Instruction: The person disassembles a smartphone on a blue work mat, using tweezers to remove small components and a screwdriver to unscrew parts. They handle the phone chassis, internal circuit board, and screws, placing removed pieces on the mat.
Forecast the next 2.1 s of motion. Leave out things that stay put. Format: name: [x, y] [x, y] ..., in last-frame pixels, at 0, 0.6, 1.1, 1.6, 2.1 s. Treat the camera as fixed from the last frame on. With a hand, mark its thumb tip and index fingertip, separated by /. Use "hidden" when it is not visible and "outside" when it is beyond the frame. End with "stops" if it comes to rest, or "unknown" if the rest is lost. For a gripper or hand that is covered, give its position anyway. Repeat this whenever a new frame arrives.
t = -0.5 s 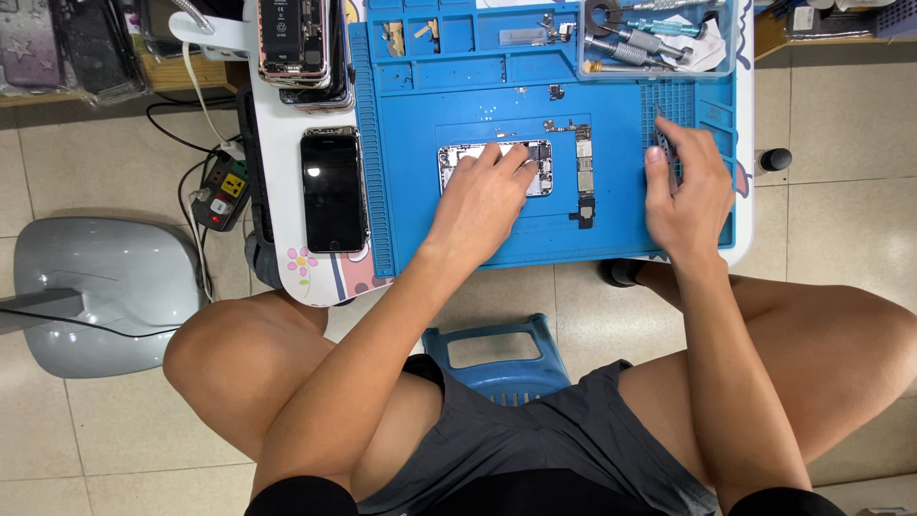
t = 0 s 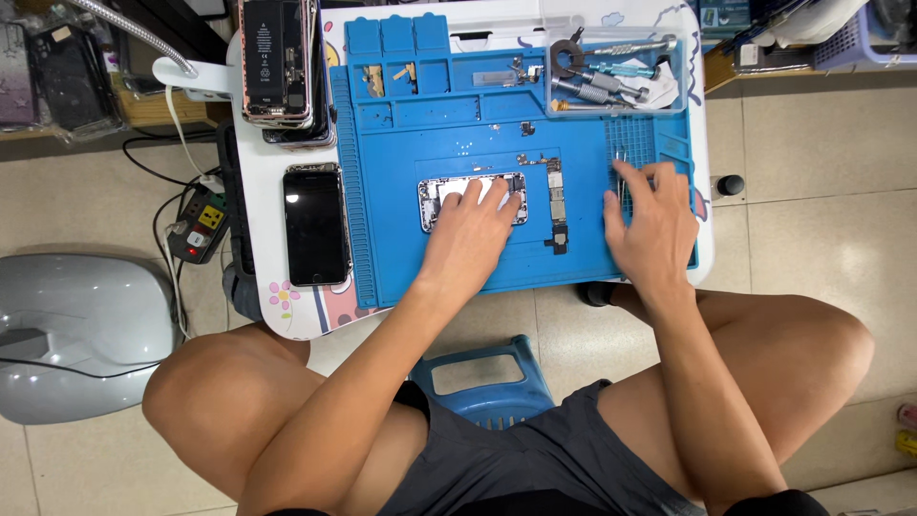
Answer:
silver precision screwdriver: [610, 85] [612, 87] [678, 63] [630, 155] [563, 175]
left hand: [507, 225]/[511, 201] [491, 229]/[512, 194] [509, 234]/[517, 193] [516, 238]/[520, 202] [518, 250]/[514, 204]
right hand: [612, 192]/[618, 168] [632, 91]/[637, 79] [669, 63]/[670, 61] [610, 154]/[614, 150] [541, 169]/[554, 171]

